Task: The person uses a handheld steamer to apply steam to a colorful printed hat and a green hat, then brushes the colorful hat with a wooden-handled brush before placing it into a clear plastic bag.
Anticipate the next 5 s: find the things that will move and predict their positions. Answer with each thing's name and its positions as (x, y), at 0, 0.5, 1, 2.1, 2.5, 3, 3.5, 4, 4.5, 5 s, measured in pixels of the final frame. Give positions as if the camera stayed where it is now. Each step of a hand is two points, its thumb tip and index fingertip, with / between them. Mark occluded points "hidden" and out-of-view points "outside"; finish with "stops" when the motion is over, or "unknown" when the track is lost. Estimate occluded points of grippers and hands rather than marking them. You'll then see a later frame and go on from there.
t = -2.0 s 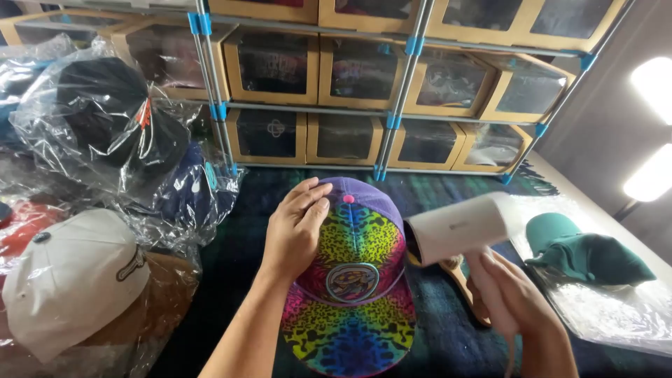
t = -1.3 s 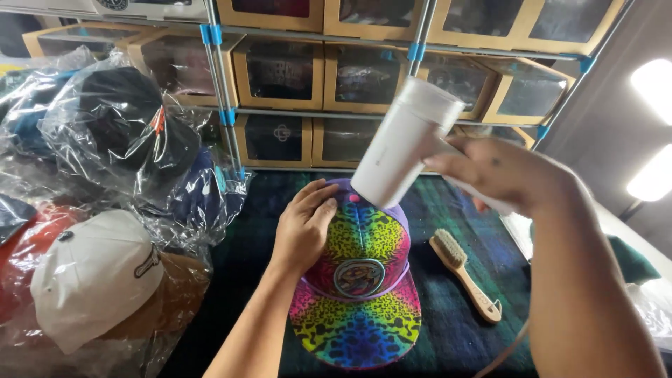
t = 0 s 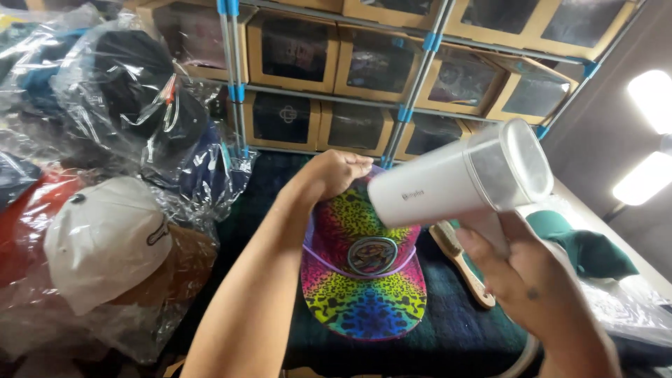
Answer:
white handheld steamer: (462, 184) (476, 208) (465, 295) (457, 169) (481, 264) (469, 190) (485, 263) (498, 251) (281, 253) (374, 157)
left hand: (365, 166)/(372, 166) (365, 167)/(370, 164) (364, 163)/(372, 163) (365, 164)/(371, 163) (364, 163)/(369, 162) (365, 166)/(370, 163) (369, 166)/(365, 160) (328, 203)/(338, 217) (297, 296)/(290, 276) (371, 213)/(346, 193)
right hand: (466, 235)/(468, 212) (477, 263)/(481, 253) (437, 326)/(427, 334) (456, 223)/(459, 177) (462, 302)/(458, 319) (464, 243)/(478, 222) (476, 301)/(474, 308) (453, 296)/(444, 303) (396, 230)/(383, 211) (401, 177)/(379, 181)

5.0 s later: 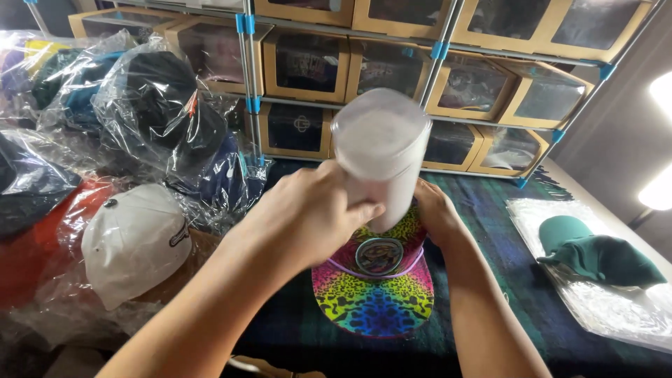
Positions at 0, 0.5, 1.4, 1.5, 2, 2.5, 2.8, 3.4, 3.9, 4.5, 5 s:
white handheld steamer: (378, 160) (351, 216) (400, 312) (392, 309) (437, 315) (303, 282) (295, 226) (340, 170) (291, 228) (280, 159) (273, 169)
colorful leopard-print cap: (376, 252) (381, 256) (374, 240) (375, 238) (370, 248) (380, 250) (374, 248) (374, 255) (377, 251) (370, 249) (369, 246)
left hand: (375, 212)/(352, 193) (339, 279)/(322, 231) (356, 315)/(350, 305) (348, 317)/(342, 306) (394, 313)/(384, 303) (326, 303)/(303, 270) (318, 267)/(280, 217) (352, 229)/(324, 196) (318, 264)/(285, 251) (276, 174)/(257, 181) (282, 189)/(274, 200)
right hand: (408, 180)/(388, 185) (409, 177)/(387, 170) stops

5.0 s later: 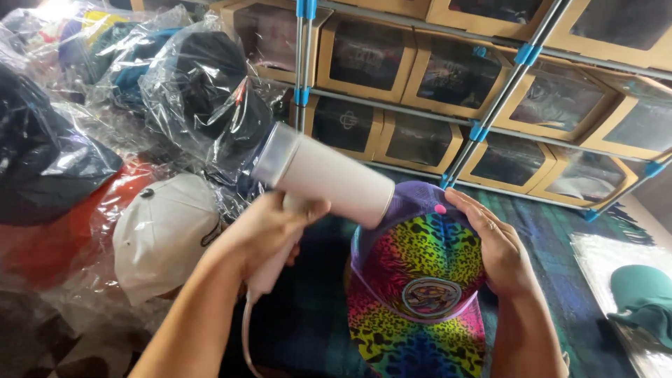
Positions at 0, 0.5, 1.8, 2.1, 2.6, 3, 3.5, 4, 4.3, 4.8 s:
white handheld steamer: (320, 178) (441, 132) (301, 234) (323, 176) (313, 148) (572, 184) (525, 171) (490, 149) (424, 132) (478, 175)
colorful leopard-print cap: (422, 286) (428, 280) (425, 278) (424, 271) (427, 276) (427, 276) (451, 283) (439, 283) (445, 273) (444, 275)
left hand: (328, 204)/(316, 212) (445, 165)/(392, 142) (309, 258)/(294, 264) (328, 192)/(306, 216) (321, 182)/(327, 186) (557, 267)/(541, 223) (454, 253)/(428, 215) (450, 252)/(426, 215) (455, 252)/(433, 215) (450, 252)/(429, 217)
right hand: (473, 209)/(447, 193) (486, 218)/(466, 205) (489, 234)/(476, 220) (489, 232)/(477, 219) (490, 238)/(486, 222) (550, 318)/(566, 232) (590, 210)/(565, 176) (549, 162)/(532, 151) (469, 135)/(456, 122) (509, 173)/(510, 201)

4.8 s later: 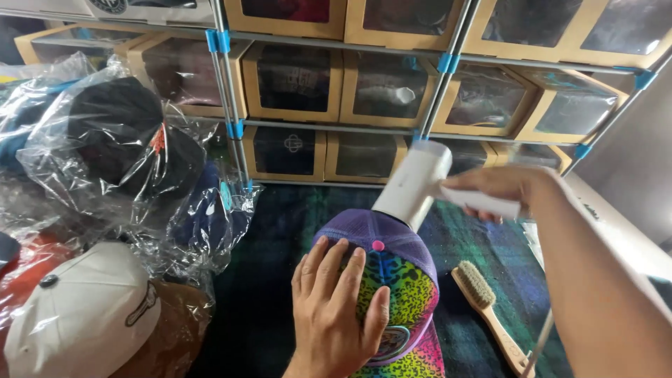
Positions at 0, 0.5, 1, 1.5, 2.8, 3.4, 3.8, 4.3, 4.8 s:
white handheld steamer: (418, 187) (468, 186) (543, 282) outside (457, 355) (269, 352) (470, 369) (481, 350) (274, 349)
colorful leopard-print cap: (383, 313) (385, 319) (377, 330) (371, 307) (370, 314) (370, 305) (366, 314) (367, 311) (370, 303)
left hand: (385, 288)/(362, 253) (383, 290)/(362, 253) (354, 300)/(322, 255) outside/(337, 356) outside/(343, 358) outside/(339, 351) outside/(332, 359) outside/(345, 352) outside/(337, 348)
right hand: (445, 182)/(451, 208) (489, 232)/(488, 214) (576, 320)/(568, 333) outside outside outside/(315, 322) outside/(489, 374) outside outside/(319, 316)

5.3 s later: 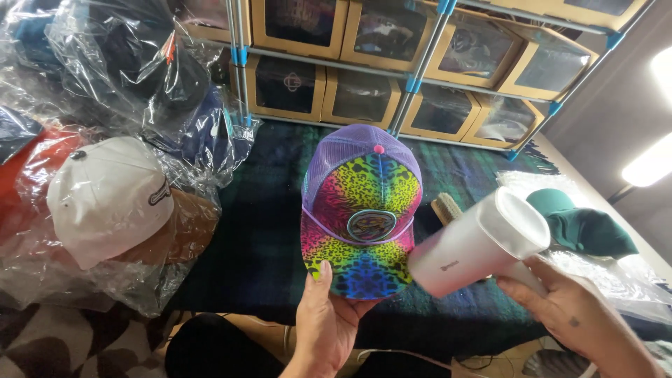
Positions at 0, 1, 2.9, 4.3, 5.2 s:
white handheld steamer: (480, 244) (472, 161) (275, 96) (248, 156) (248, 156)
wooden-handled brush: (450, 214) (450, 214) (450, 214) (435, 163) (412, 203)
left hand: (323, 262)/(336, 248) (358, 133)/(365, 127) (301, 144)/(293, 133) (329, 157)/(334, 136) (330, 152)/(338, 131)
right hand: (504, 280)/(503, 256) (474, 213)/(478, 196) (376, 239)/(371, 192) (440, 186)/(438, 171) (415, 247)/(425, 217)

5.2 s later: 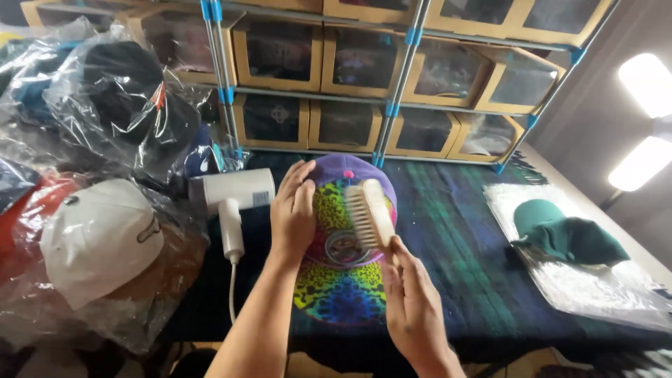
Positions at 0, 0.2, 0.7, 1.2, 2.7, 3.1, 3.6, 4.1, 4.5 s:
wooden-handled brush: (380, 231) (427, 226) (412, 214) (374, 185) (407, 203) (398, 186) (410, 220) (418, 280) (444, 281)
right hand: (393, 273)/(401, 243) (428, 270)/(429, 240) (421, 232)/(415, 224) (395, 207)/(392, 191) (403, 193)/(403, 203) (401, 207)/(397, 195) (410, 252)/(412, 232) (421, 316)/(425, 294) (457, 324)/(456, 297)

